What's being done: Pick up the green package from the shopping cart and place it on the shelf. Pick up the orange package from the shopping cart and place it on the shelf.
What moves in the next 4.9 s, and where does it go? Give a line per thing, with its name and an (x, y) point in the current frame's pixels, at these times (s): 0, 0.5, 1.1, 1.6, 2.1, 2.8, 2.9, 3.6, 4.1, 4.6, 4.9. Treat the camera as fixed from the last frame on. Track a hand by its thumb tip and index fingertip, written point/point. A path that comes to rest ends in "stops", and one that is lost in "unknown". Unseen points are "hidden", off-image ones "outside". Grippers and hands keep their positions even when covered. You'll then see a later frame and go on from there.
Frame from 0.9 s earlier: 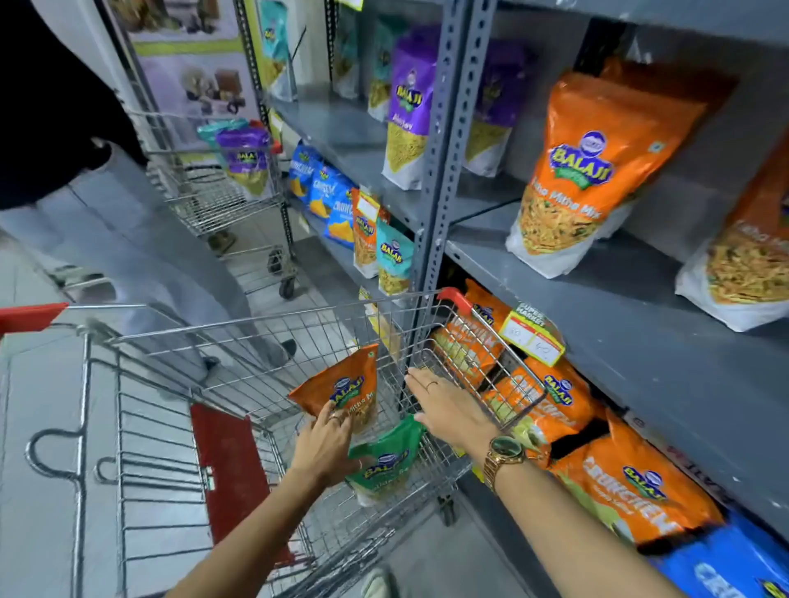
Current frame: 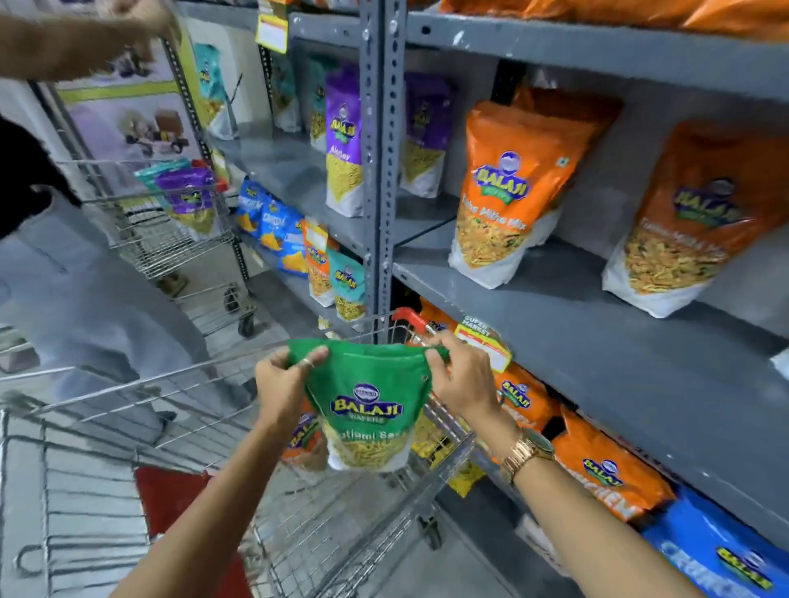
green Balaji Ratlami Sev pouch: (366, 408) (563, 301) outside outside outside stops
orange Balaji Tikha Mitha Mix pouch: (304, 438) hidden hidden hidden hidden (294, 418) (292, 419) (314, 411) (419, 320) (599, 256) (637, 254)
left hand: (328, 348)/(326, 347) (558, 187)/(562, 187) outside outside (598, 267)/(631, 262) (275, 412)/(269, 399) (263, 428)/(259, 414) (274, 402)/(286, 398) (382, 262)/(382, 258) (580, 148)/(571, 153) (628, 156)/(604, 149)
right hand: (436, 343)/(434, 345) (764, 210)/(750, 213) outside outside (724, 304)/(714, 297) (338, 382)/(329, 361) (328, 393)/(316, 364) (362, 373)/(355, 372) (484, 277)/(479, 276) (730, 181)/(728, 168) (759, 205)/(757, 193)

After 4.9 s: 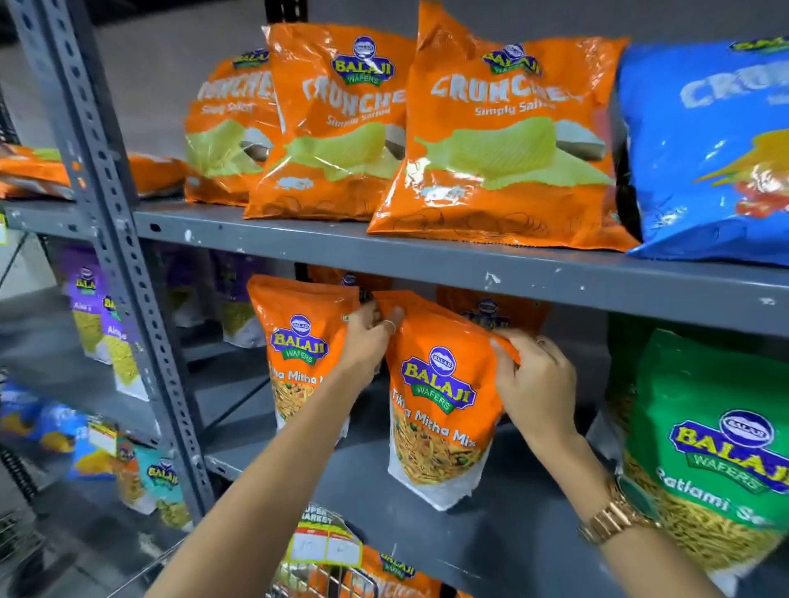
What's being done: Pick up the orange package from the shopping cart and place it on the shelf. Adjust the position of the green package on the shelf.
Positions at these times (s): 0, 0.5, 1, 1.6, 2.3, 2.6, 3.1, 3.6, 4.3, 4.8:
green Balaji Ratlami Sev pouch: (718, 459) (718, 459) (718, 459) (718, 459) (718, 459) (718, 459) (718, 459) (714, 448) (646, 437) (645, 442)
orange Balaji Tikha Mitha Mix pouch: (439, 397) (447, 393) (453, 392) (456, 399) (462, 399) (467, 400) (462, 400) (451, 395) (451, 403) (451, 403)
left hand: (401, 306)/(385, 298) (383, 339)/(370, 325) (346, 426)/(282, 383) (334, 439)/(272, 393) (335, 438)/(272, 393) (336, 436)/(274, 393) (338, 452)/(278, 414) (456, 474)/(425, 436) (769, 578)/(648, 471) (781, 579)/(652, 479)
right hand: (503, 345)/(499, 333) (466, 393)/(496, 375) (429, 466)/(469, 420) (444, 476)/(462, 437) (448, 477)/(466, 437) (452, 479)/(471, 439) (483, 505)/(506, 443) (697, 551)/(705, 530) outside outside

